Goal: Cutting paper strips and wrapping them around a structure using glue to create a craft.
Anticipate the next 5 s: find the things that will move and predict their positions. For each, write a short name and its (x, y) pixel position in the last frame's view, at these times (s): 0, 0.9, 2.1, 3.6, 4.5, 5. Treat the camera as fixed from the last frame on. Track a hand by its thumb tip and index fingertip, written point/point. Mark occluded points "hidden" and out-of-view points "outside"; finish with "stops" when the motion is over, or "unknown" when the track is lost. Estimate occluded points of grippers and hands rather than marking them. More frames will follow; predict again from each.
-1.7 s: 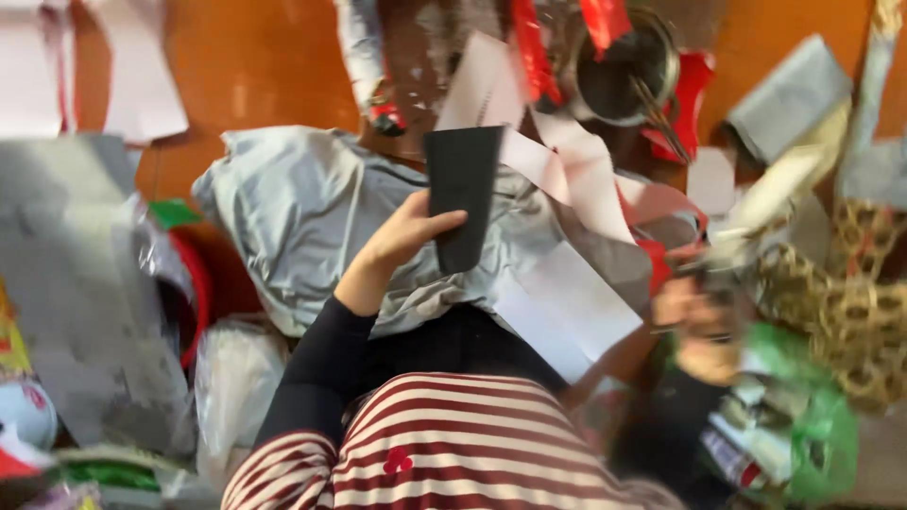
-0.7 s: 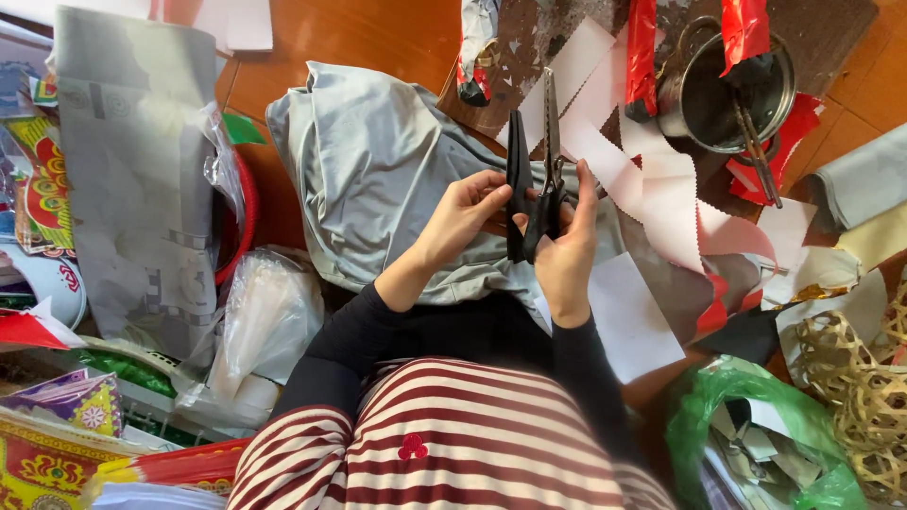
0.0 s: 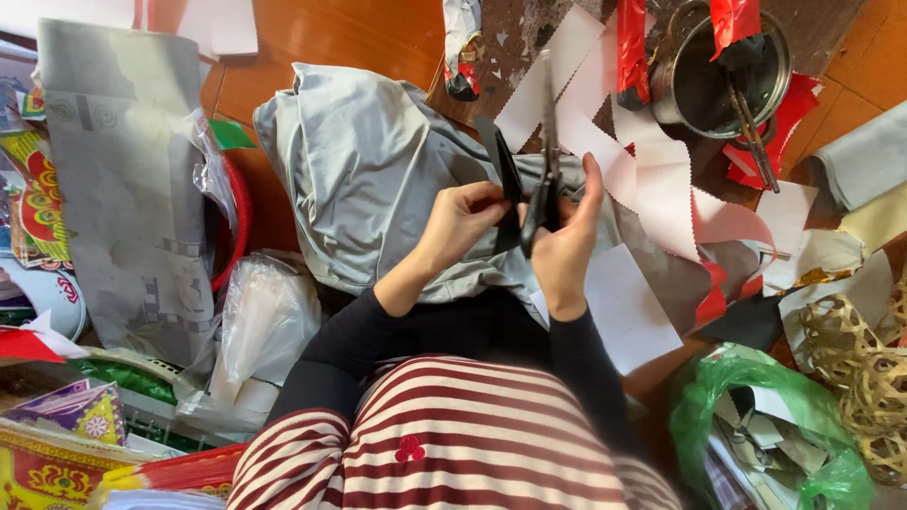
black-handled pinking shears: (547, 163) (576, 109) (462, 254) (443, 256) (459, 244) (448, 242)
black paper sheet: (503, 177) (379, 184) (383, 167) (373, 195) (419, 190) (415, 197)
left hand: (504, 205)/(509, 203) (259, 221)/(219, 188) (346, 165)/(350, 144) (358, 187)/(364, 169) (388, 184)/(397, 158) (388, 189)/(399, 158)
right hand: (522, 207)/(592, 156) (551, 155)/(577, 103) (474, 297)/(458, 268) (453, 296)/(439, 254) (455, 295)/(454, 242) (443, 293)/(443, 247)

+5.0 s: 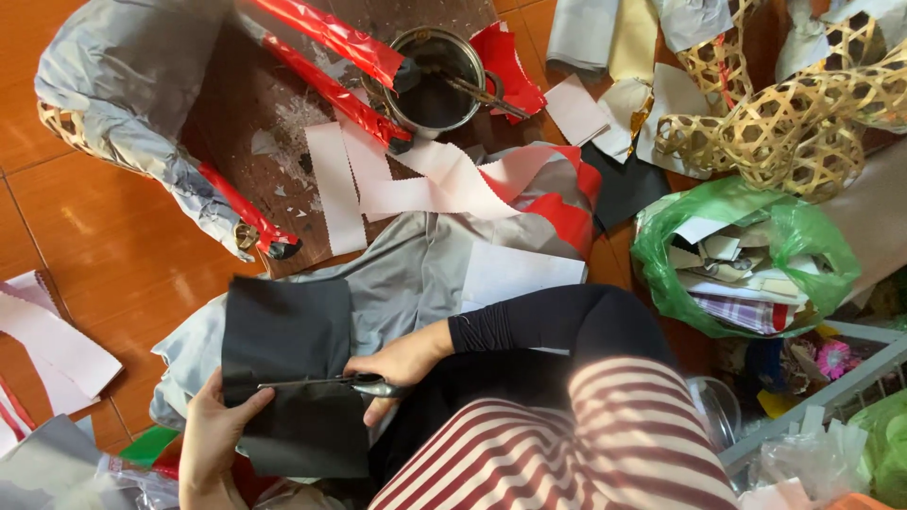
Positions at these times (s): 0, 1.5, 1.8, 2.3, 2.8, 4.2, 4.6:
black-handled pinking shears: (343, 380) (322, 387) (318, 386) (318, 392) (295, 404) (272, 396) (352, 299)
black paper sheet: (292, 375) (292, 374) (294, 370) (291, 369) (266, 404) (259, 470) (282, 340)
left hand: (269, 392)/(256, 362) (262, 393)/(265, 390) (261, 394)/(265, 389) (256, 396)/(262, 402) (240, 414)/(250, 418) (169, 425)/(182, 421) (221, 307)/(213, 324)
right hand: (372, 420)/(350, 383) (349, 427)/(325, 383) (349, 430)/(327, 390) (334, 431)/(306, 385) (325, 439)/(291, 397) (309, 446)/(264, 395) (361, 335)/(345, 294)

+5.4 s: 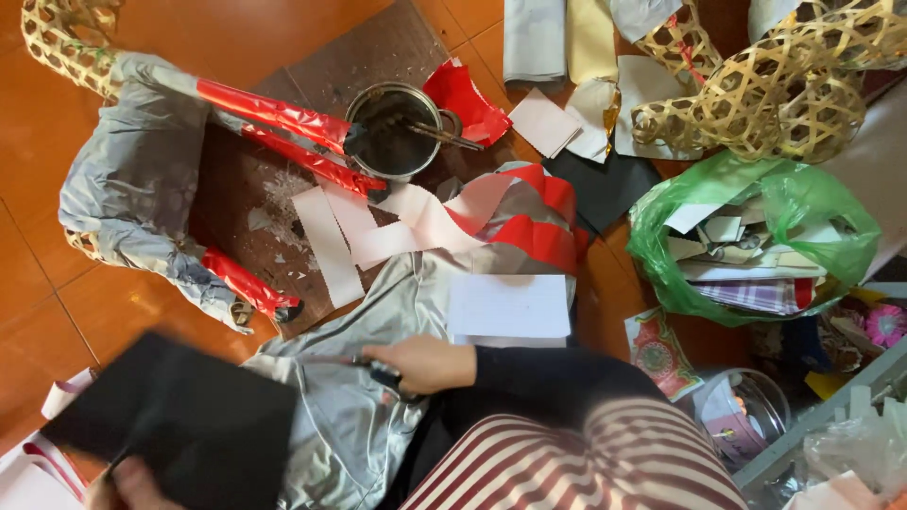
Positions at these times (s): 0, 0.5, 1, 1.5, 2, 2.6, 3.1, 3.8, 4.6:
black-handled pinking shears: (357, 363) (382, 396) stops
black paper sheet: (191, 422) (285, 375) (360, 337) (339, 317) (362, 289) (390, 323) (409, 319) (381, 295) (383, 305)
black paper piece: hidden (180, 379) (433, 234) (621, 128) (620, 169) stops
left hand: (159, 438)/(154, 438) (217, 424)/(221, 428) (348, 363)/(343, 350) (329, 347)/(263, 326) (355, 329)/(342, 308) (316, 337)/(276, 310) (351, 323)/(349, 300) (328, 327)/(319, 325) (336, 333)/(326, 328)
right hand: (382, 402)/(360, 352) (381, 351)/(376, 337) (381, 362)/(359, 335) (667, 145)/(683, 137) (495, 237)/(469, 218) (410, 289)/(396, 280) (424, 282)/(413, 274) (407, 277)/(414, 282) (417, 268)/(424, 260)

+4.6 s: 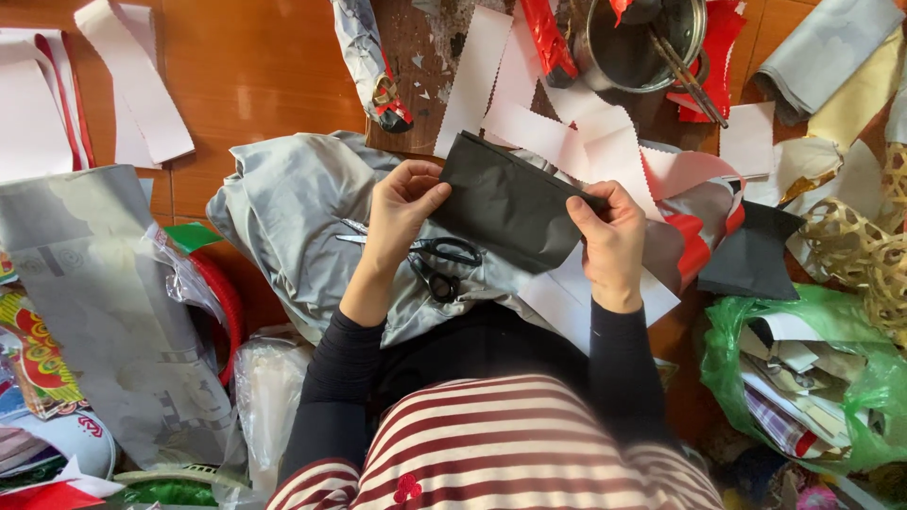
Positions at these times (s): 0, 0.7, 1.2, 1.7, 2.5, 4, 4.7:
black-handled pinking shears: (422, 255) (422, 255) (432, 256) (700, 317) (703, 349) hidden hidden
black paper sheet: (510, 203) (464, 162) (362, 128) (463, 127) (509, 198) (529, 212) (509, 187)
left hand: (447, 188)/(441, 175) (409, 177)/(416, 159) (305, 182)/(298, 164) (397, 151)/(396, 141) (458, 209)/(467, 187) (474, 222)/(478, 205) (301, 223)/(302, 204)
right hand: (572, 201)/(582, 198) (539, 198)/(531, 199) (456, 270)/(430, 227) (678, 330)/(723, 311) (576, 226)/(581, 220) (493, 233)/(487, 224) (569, 187)/(572, 174)

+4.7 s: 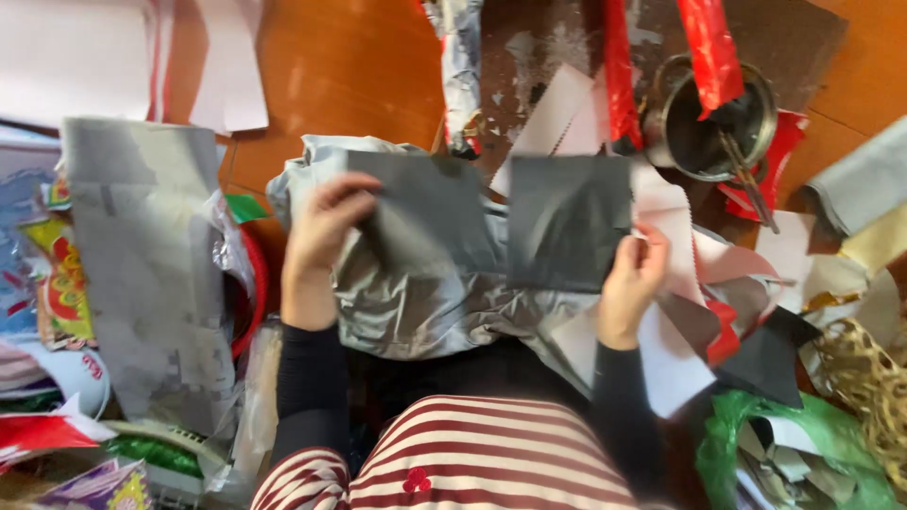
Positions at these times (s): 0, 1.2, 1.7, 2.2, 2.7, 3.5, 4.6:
black paper sheet: (570, 222) (541, 209) (555, 251) (574, 228) (527, 219) (416, 122) (462, 104)
black paper piece: (422, 213) (281, 150) stops
folded white paper: (655, 357) (655, 357) (662, 357) (686, 375) (582, 254) (477, 158) (414, 117)
left hand: (368, 204)/(374, 187) (484, 239)/(490, 196) (531, 240)/(542, 222) (529, 228)/(548, 222) (523, 236)/(544, 234) (438, 156)/(460, 150) (470, 131)/(484, 116)
right hand: (629, 237)/(635, 226) (519, 273)/(519, 249) (703, 360)/(742, 343) (722, 421)/(725, 400) (611, 275)/(614, 253) (514, 158)/(535, 105) (484, 100)/(499, 95)

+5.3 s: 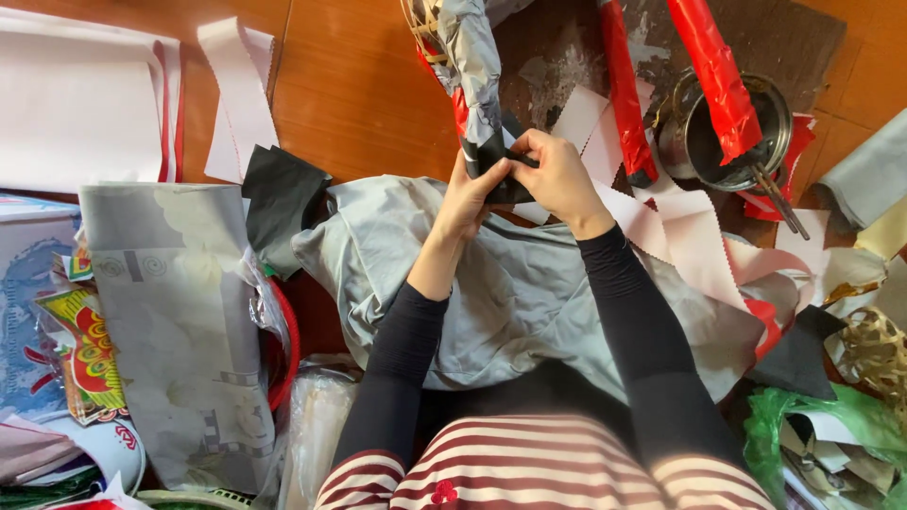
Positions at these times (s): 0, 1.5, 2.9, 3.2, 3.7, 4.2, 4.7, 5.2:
pink and red zigzag paper strips: (694, 248) (694, 248) (694, 248) (694, 248) (694, 248) (694, 248) (678, 236) (703, 335)
paper-covered bamboo horse frame: (468, 50) (476, 89) (477, 86) (478, 88) (480, 97) (481, 96) (468, 67) (464, 17)
left hand: (500, 162)/(489, 139) (507, 159)/(494, 128) (500, 163)/(502, 135) (514, 168)/(503, 141) (508, 165)/(507, 156) (513, 165)/(511, 158) (515, 167)/(515, 168) (508, 168)/(510, 170)
right hand: (509, 162)/(513, 153) (524, 165)/(503, 161) (462, 100)/(499, 44) (494, 95)/(517, 52) (499, 185)/(522, 134) (483, 202)/(531, 146) (669, 222)/(714, 203) (775, 383)/(784, 343)

